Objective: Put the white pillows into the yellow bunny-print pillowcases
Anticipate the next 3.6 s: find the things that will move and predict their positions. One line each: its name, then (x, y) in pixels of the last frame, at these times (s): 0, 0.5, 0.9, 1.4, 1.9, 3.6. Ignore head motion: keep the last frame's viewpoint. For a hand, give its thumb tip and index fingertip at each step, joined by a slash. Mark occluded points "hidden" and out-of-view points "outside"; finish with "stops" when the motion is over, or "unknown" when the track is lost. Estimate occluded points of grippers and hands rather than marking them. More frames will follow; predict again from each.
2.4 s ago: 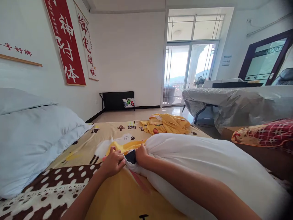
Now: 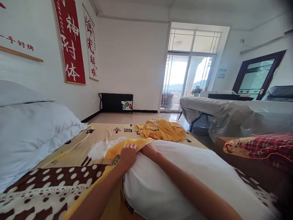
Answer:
white pillow: (197, 176) (192, 178) (200, 168) (199, 158) (197, 164) (201, 177)
yellow bunny-print pillowcase: (114, 177) (115, 185) (127, 194) (138, 183) (133, 182) (128, 173)
left hand: (133, 151)/(136, 149) (130, 180)/(132, 182) (132, 164)/(127, 171) (140, 166)/(129, 168) (125, 157)/(124, 157) (153, 158)/(151, 161)
right hand: (140, 147)/(137, 145) (161, 211)/(148, 197) (157, 169)/(145, 163) (155, 151)/(142, 149) (150, 163)/(142, 158) (143, 165)/(140, 167)

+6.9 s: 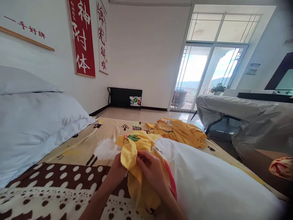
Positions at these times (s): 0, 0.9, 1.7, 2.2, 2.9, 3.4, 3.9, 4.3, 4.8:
yellow bunny-print pillowcase: (140, 168) (141, 172) (140, 172) stops
right hand: (137, 157)/(133, 156) (135, 159)/(139, 162) (134, 159)/(137, 163) (133, 160)/(139, 165) (135, 157)/(134, 160) (135, 157)/(138, 162) (137, 155)/(140, 161) (134, 157)/(136, 163) (138, 153)/(139, 158)

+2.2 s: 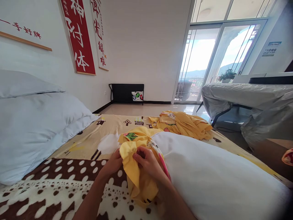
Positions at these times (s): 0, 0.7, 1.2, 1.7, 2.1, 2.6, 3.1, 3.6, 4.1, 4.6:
left hand: (133, 158)/(133, 155) (133, 154)/(133, 153) (133, 160)/(133, 163) (123, 153)/(121, 154) (135, 152)/(132, 159) (133, 149)/(130, 155) (130, 150)/(128, 156) (136, 153)/(133, 159) (138, 150)/(137, 154) (135, 149)/(130, 158)
right hand: (132, 154)/(138, 158) (133, 151)/(133, 154) (133, 152)/(138, 156) (135, 149)/(139, 155) (133, 152)/(136, 157) (138, 147)/(139, 152) (139, 147)/(141, 151) (136, 153)/(134, 154) (142, 146)/(141, 152) (137, 156)/(137, 160)

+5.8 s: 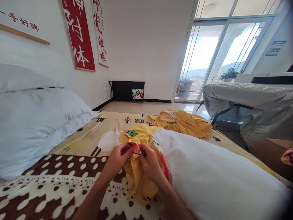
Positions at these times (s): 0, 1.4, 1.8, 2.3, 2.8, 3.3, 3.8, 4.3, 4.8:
yellow bunny-print pillowcase: (139, 165) (141, 164) (141, 165) (140, 165) (140, 166) (144, 156) (142, 167) stops
left hand: (136, 147)/(137, 149) (136, 149)/(135, 154) (137, 148)/(136, 153) (135, 151)/(135, 153) (135, 153)/(134, 155) (131, 143)/(129, 149) (138, 149)/(135, 159) (137, 151)/(134, 154) (138, 149)/(137, 156)
right hand: (136, 151)/(134, 153) (137, 152)/(133, 152) (135, 153)/(136, 156) (137, 149)/(138, 152) (134, 154)/(134, 157) (135, 161)/(138, 168) (138, 155)/(138, 159) (136, 154)/(140, 159) (140, 155)/(142, 159)

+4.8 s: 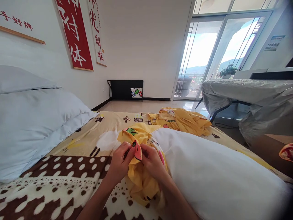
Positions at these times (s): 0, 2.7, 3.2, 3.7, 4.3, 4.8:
white pillow: (207, 174) (171, 205) (181, 195) (171, 190) stops
yellow bunny-print pillowcase: (140, 166) (135, 165) (138, 160) (127, 170) (128, 175) (131, 160)
left hand: (135, 148)/(135, 156) (97, 138)/(96, 138) (92, 138)/(95, 140) (92, 145)/(95, 153) (88, 159)/(94, 165) (81, 138)/(91, 139)
right hand: (138, 154)/(139, 158) (147, 149)/(149, 150) (147, 138)/(154, 137) (111, 141)/(106, 145) (120, 137)/(119, 139) (129, 118)/(129, 122)

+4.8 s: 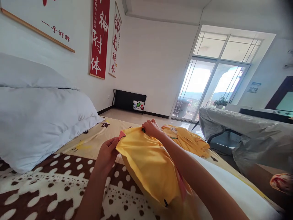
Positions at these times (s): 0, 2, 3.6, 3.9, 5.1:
white pillow: (206, 186) (211, 186) (209, 186) (213, 186) (207, 187)
yellow bunny-print pillowcase: (151, 166) (153, 168) (154, 168) (152, 168) (151, 182)
left hand: (121, 138)/(124, 141) (108, 139)/(115, 139) (126, 143)/(124, 138) (125, 141)/(128, 143) (132, 155)/(129, 160)
right hand: (145, 129)/(144, 132) (129, 129)/(136, 133) (142, 126)/(142, 130) (142, 130)/(142, 132) (139, 150)/(134, 152)

